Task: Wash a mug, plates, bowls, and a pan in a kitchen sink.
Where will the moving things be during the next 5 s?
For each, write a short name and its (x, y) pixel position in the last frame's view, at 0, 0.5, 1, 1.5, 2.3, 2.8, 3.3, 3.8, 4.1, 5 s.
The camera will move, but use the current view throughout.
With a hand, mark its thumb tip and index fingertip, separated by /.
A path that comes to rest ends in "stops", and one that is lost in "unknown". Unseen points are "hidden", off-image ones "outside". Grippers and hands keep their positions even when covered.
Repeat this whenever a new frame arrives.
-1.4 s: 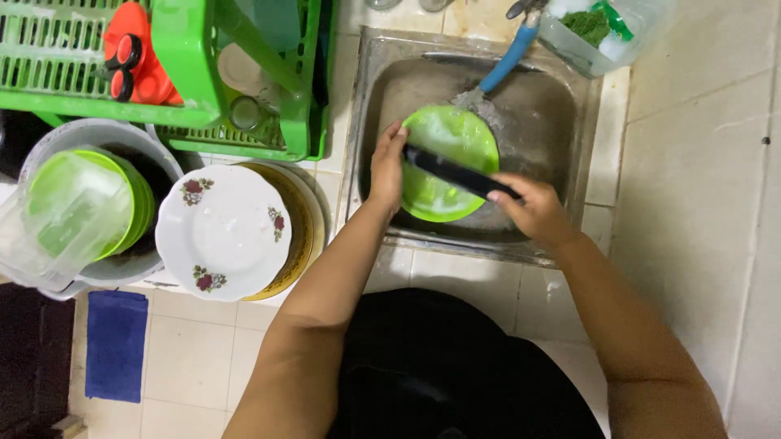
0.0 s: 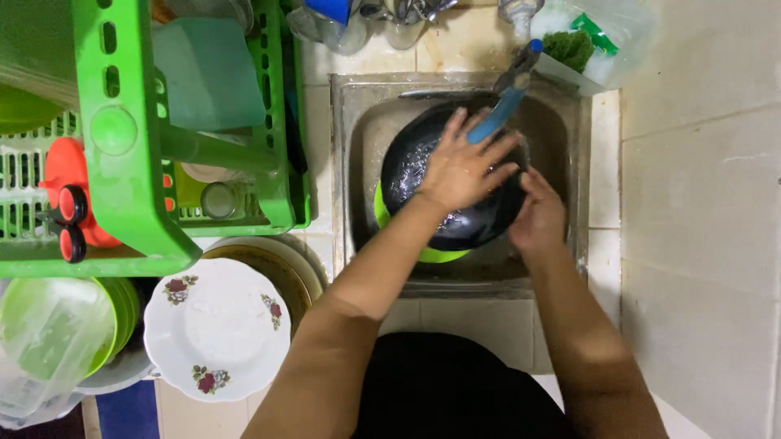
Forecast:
black plate with red inside: (451, 177) (462, 168) (463, 155) (453, 155) (429, 132) (441, 159) (443, 139) (499, 182) (501, 170) (446, 153)
left hand: (510, 174)/(511, 144) (422, 128)/(435, 143) (398, 129)/(411, 148) (394, 132)/(410, 143) (356, 130)/(376, 125) (376, 136)/(395, 135) (372, 129)/(396, 126) (434, 133)/(458, 149) (449, 139)/(463, 149) (390, 129)/(402, 122)
right hand: (526, 177)/(521, 167) (484, 131)/(499, 106) (422, 148)/(423, 112) (451, 108)/(461, 84) (439, 184)/(445, 148) (438, 116)/(452, 82) (455, 171)/(464, 133) (516, 178)/(534, 148) (485, 238)/(480, 213) (448, 202)/(451, 198)

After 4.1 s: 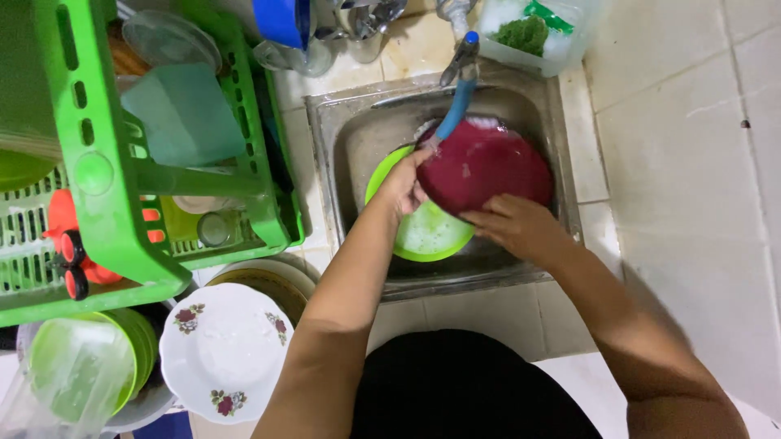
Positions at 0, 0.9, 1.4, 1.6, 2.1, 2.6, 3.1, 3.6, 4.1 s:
black plate with red inside: (484, 168) (428, 160) (456, 167) (443, 159) (459, 172) (440, 161) (451, 162) (479, 195) (454, 198)
left hand: (432, 146)/(448, 154) (370, 145)/(383, 137) (383, 148)/(404, 148) (369, 149)/(395, 147) (382, 153)/(410, 151) (368, 152)/(395, 148) (375, 152)/(407, 148) (417, 151)/(440, 159) (447, 153)/(434, 136)
right hand: (478, 236)/(470, 212) (440, 207)/(442, 203) (399, 183)/(397, 142) (422, 225)/(402, 203) (414, 168)/(424, 126) (475, 200)/(467, 192) (410, 223)/(397, 188) (516, 221)/(515, 195) (493, 186)/(494, 165)

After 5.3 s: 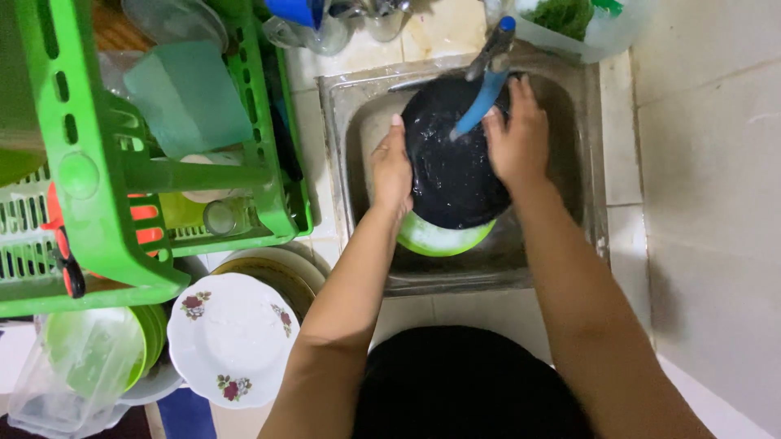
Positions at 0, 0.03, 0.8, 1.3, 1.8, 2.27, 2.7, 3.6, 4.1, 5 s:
black plate with red inside: (458, 152) (454, 149) (459, 158) (433, 136) (512, 174) (478, 167) (474, 150) (457, 146) (459, 178) (331, 228)
left hand: (400, 120)/(424, 130) (395, 119)/(421, 127) (396, 124)/(421, 131) (351, 127)/(384, 123) (437, 128)/(463, 134) (420, 152)/(428, 129) (397, 147)/(399, 127) (379, 152)/(395, 140) (385, 167)/(405, 165) (251, 249)/(264, 225)
right hand: (493, 114)/(512, 88) (476, 119)/(502, 86) (439, 108)/(445, 86) (471, 161)/(493, 119) (522, 160)/(543, 113) (481, 248)/(466, 224) (419, 154)/(420, 114) (397, 195)/(387, 160) (463, 271)/(464, 239) (243, 437)/(176, 403)

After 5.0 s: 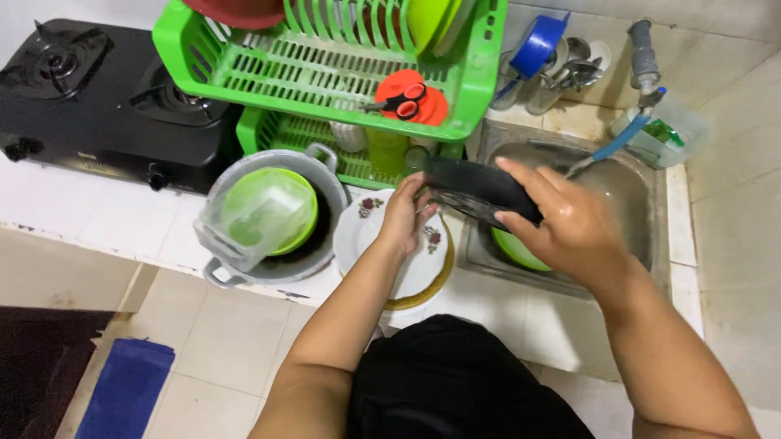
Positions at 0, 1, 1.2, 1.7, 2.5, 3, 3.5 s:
black plate with red inside: (481, 191) outside outside (405, 14) hidden hidden hidden
lime green plastic plate: (519, 244) (519, 244) (519, 244) (519, 244) (499, 223) (509, 220) (512, 213)
left hand: (419, 181)/(426, 175) (391, 199)/(403, 199) (397, 196)/(410, 198) (439, 206)/(451, 207) (470, 239)/(470, 235) (466, 222)/(466, 224) (480, 219)/(474, 216)
right hand: (500, 219)/(504, 163) outside outside (507, 118)/(513, 103) (484, 267)/(483, 266) (492, 255)/(490, 251) (496, 242)/(494, 235)

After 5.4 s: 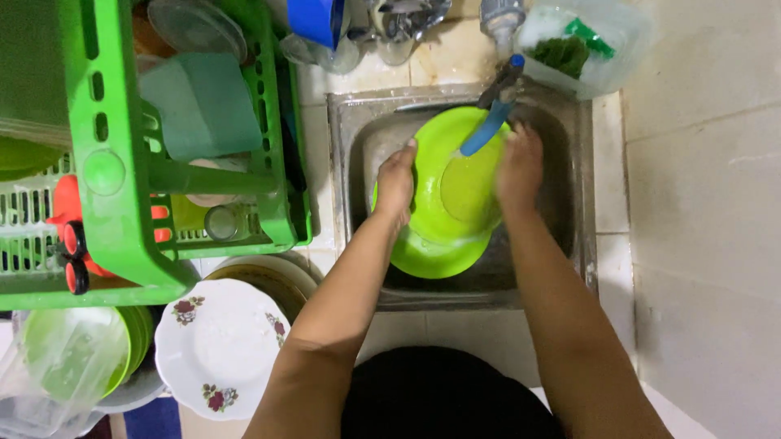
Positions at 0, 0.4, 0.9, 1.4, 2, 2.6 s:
lime green plastic plate: (458, 173) (449, 170) (453, 167) (451, 159) (457, 167) (440, 150)
left hand: (417, 146)/(430, 152) (384, 139)/(402, 149) (387, 139)/(410, 148) (397, 144)/(412, 152) (393, 151)/(407, 149) (376, 146)/(401, 145)
right hand: (507, 150)/(509, 140) (451, 138)/(450, 119) (443, 156)/(438, 135) (429, 174)/(424, 137) (432, 148)/(438, 122) (443, 218)/(442, 190)

